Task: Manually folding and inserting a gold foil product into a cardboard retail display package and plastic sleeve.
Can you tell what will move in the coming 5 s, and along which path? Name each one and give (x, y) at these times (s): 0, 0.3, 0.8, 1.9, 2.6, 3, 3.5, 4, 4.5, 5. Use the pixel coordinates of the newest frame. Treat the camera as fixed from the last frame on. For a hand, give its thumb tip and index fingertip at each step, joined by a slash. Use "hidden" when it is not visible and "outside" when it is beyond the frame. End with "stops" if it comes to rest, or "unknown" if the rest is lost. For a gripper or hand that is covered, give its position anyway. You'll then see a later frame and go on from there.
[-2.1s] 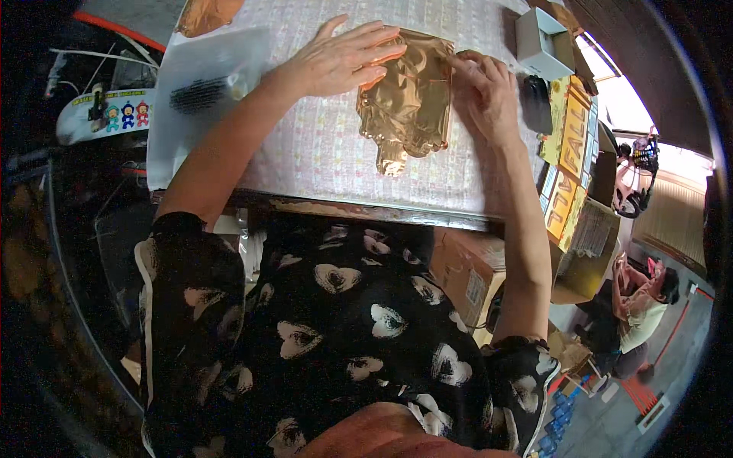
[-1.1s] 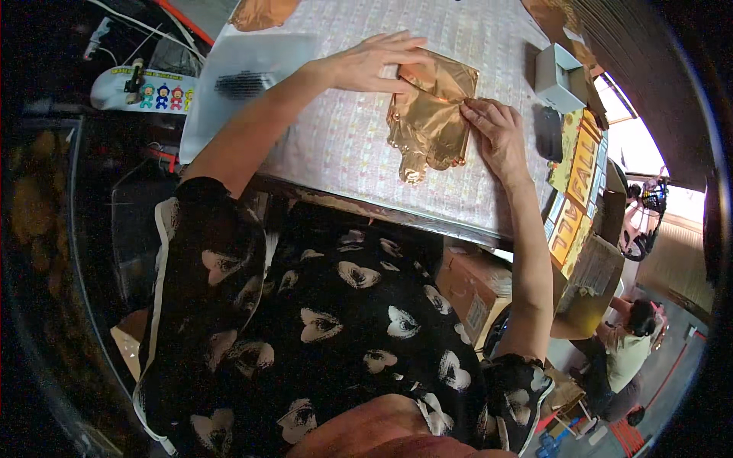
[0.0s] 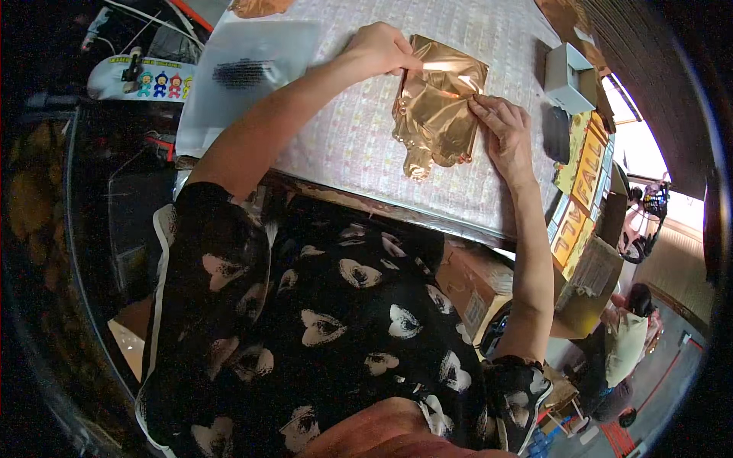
left hand: (419, 66)/(406, 60) (417, 67)/(409, 57) (424, 67)/(414, 55) (415, 73)/(414, 46) (413, 60)/(424, 53) (400, 78)/(419, 71) (388, 83)/(416, 82) (385, 92)/(409, 91) (386, 105)/(403, 105) (393, 99)/(403, 95)
right hand: (486, 120)/(472, 101) (493, 119)/(478, 100) (430, 75)/(437, 43) (420, 78)/(420, 48) (414, 81)/(422, 50) (419, 79)/(429, 47) (488, 129)/(479, 114) (483, 136)/(472, 120) (486, 137)/(472, 121) (481, 142)/(477, 121)

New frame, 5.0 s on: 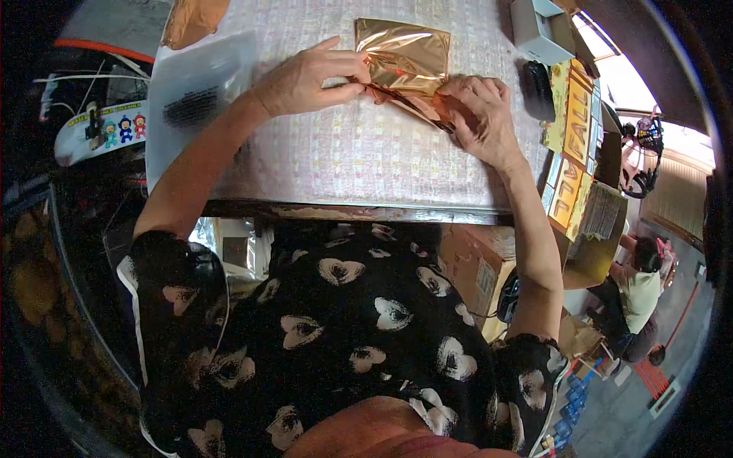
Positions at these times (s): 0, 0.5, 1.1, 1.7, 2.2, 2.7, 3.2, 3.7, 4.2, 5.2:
gold foil balloon: (403, 73) (405, 84) (404, 81) (404, 72) (404, 63) (403, 59) (405, 56) (402, 55) (401, 55) (405, 61)
left hand: (352, 90)/(362, 84) (357, 112)/(370, 83) (353, 103)/(367, 93) (362, 106)/(364, 97) (371, 92)/(362, 86) (378, 80)/(363, 79) (379, 74)/(364, 74) (380, 77)/(364, 73) (371, 84)/(353, 86) (398, 85)/(398, 44)
right hand: (456, 115)/(447, 94) (460, 117)/(448, 93) (459, 114)/(450, 95) (451, 112)/(451, 99) (445, 101)/(449, 99) (442, 90)/(447, 93) (400, 130)/(419, 77) (389, 118)/(408, 66) (391, 121)/(405, 70) (410, 81)/(425, 42)

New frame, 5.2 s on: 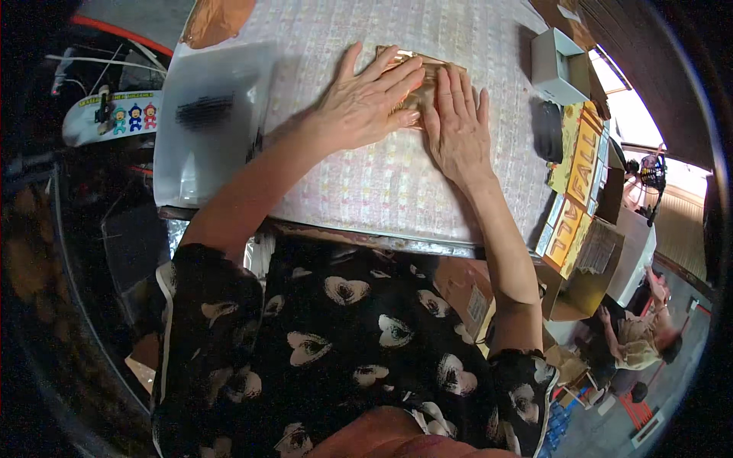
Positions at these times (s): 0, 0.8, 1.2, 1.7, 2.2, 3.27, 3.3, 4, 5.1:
gold foil balloon: (421, 89) (420, 88) (424, 88) (423, 88) (423, 88) (435, 170) (438, 173) (443, 187) (498, 201)
left hand: (412, 114)/(416, 71) (410, 117)/(420, 73) (412, 111)/(419, 67) (399, 112)/(418, 79) (407, 105)/(418, 94) (417, 155)/(420, 149) (420, 157)/(422, 150) (441, 173)/(442, 170) (467, 225)/(486, 197)
right hand: (425, 110)/(443, 72) (427, 109)/(449, 73) (451, 128)/(463, 89) (433, 134)/(432, 102) (416, 119)/(423, 105) (487, 179)/(482, 168) (498, 174)/(491, 165) (522, 160)/(506, 160) (518, 223)/(510, 226)

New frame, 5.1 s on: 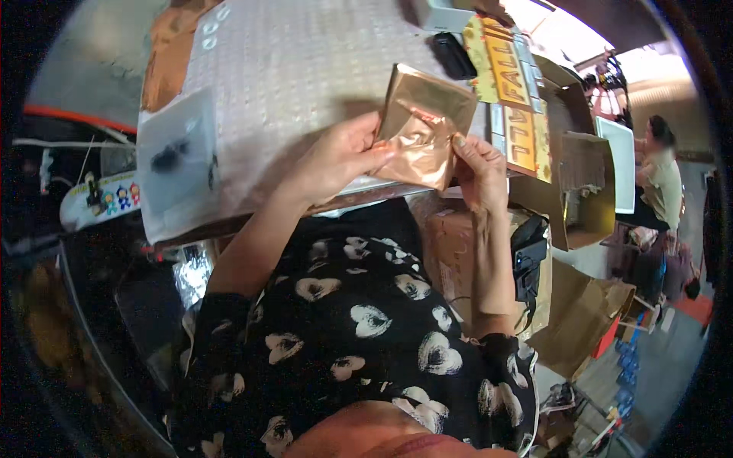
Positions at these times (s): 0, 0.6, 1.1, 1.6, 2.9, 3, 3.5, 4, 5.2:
gold foil balloon: (423, 127) (561, 202) (556, 204) (487, 159) (387, 85) (380, 87) (409, 89) (380, 90) (279, 121)
printed cardboard display card: (502, 63) (502, 62) (519, 61) (328, 94) (283, 122) stops
small white ribbon coil: (210, 44) (210, 44) (210, 44) (210, 44) (297, 115) (297, 116) (294, 118) hidden hidden
left hand: (395, 154)/(407, 127) (479, 102)/(476, 96) (505, 82)/(506, 80) (285, 53)/(288, 36) (281, 116)/(275, 87) (284, 135)/(262, 85) (296, 133)/(279, 114) (274, 105)/(283, 94) (259, 125)/(262, 123)
right hand: (459, 142)/(454, 150) (567, 219)/(560, 219) (561, 223)/(556, 214) (505, 176)/(498, 181) (413, 108)/(410, 105) (407, 107)/(406, 107) (431, 110)/(422, 103) (402, 112)/(392, 100) (320, 110)/(322, 111)

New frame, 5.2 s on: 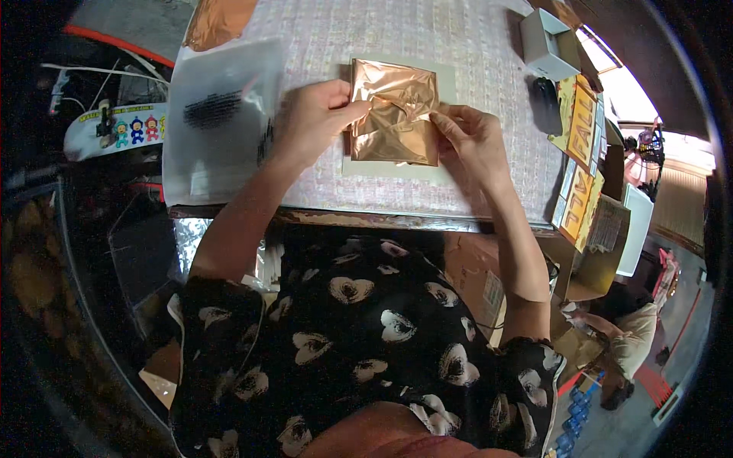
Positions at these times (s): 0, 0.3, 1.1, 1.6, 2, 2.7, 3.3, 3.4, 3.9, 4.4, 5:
thin white plastic straw: hidden hidden hidden hidden hidden hidden hidden hidden hidden (502, 28) (417, 68)
left hand: (364, 105)/(364, 102) (365, 106)/(365, 101) (381, 141)/(379, 74) (383, 157)/(382, 70) (378, 167)/(380, 81) (377, 157)/(378, 76) (425, 135)/(441, 83) (426, 137)/(443, 85) (423, 149)/(441, 101) (421, 158)/(438, 106) (422, 161)/(439, 114)
right hand: (437, 117)/(432, 115) (438, 126)/(446, 94) unknown

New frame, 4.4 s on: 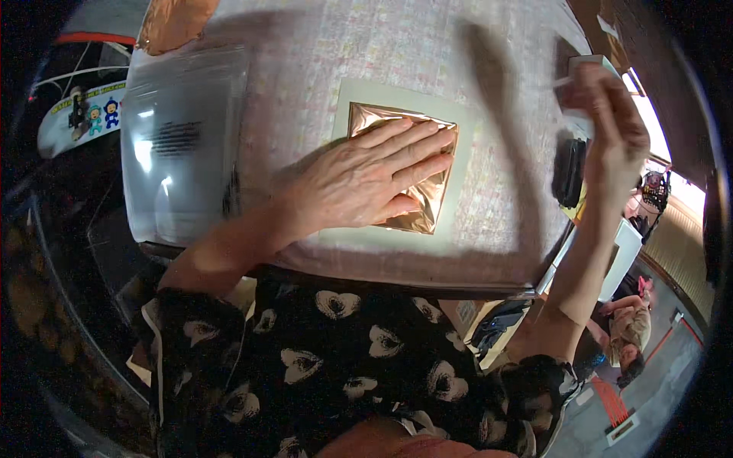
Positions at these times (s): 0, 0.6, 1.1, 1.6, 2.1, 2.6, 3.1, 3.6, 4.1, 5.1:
thin white plastic straw: (565, 81) (437, 102) (440, 92) (443, 97) (485, 216) (425, 250) (412, 238) (413, 226) (452, 238) (521, 244)
left hand: (416, 214)/(451, 156) (417, 218)/(450, 166) (422, 220)/(450, 170) (421, 216)/(448, 167) (416, 191)/(458, 151) (420, 189)/(450, 135) (422, 197)/(452, 135) (419, 209)/(453, 138) (421, 212)/(459, 141) (416, 200)/(456, 133)
right hand: (592, 86)/(587, 71) (466, 103)/(463, 89) (457, 84)/(452, 80) (460, 84)/(458, 87) (525, 216)/(519, 211) (443, 260)/(448, 253) (423, 246)/(426, 246) (419, 232)/(424, 231) (471, 254)/(471, 247) (439, 178)/(455, 149)

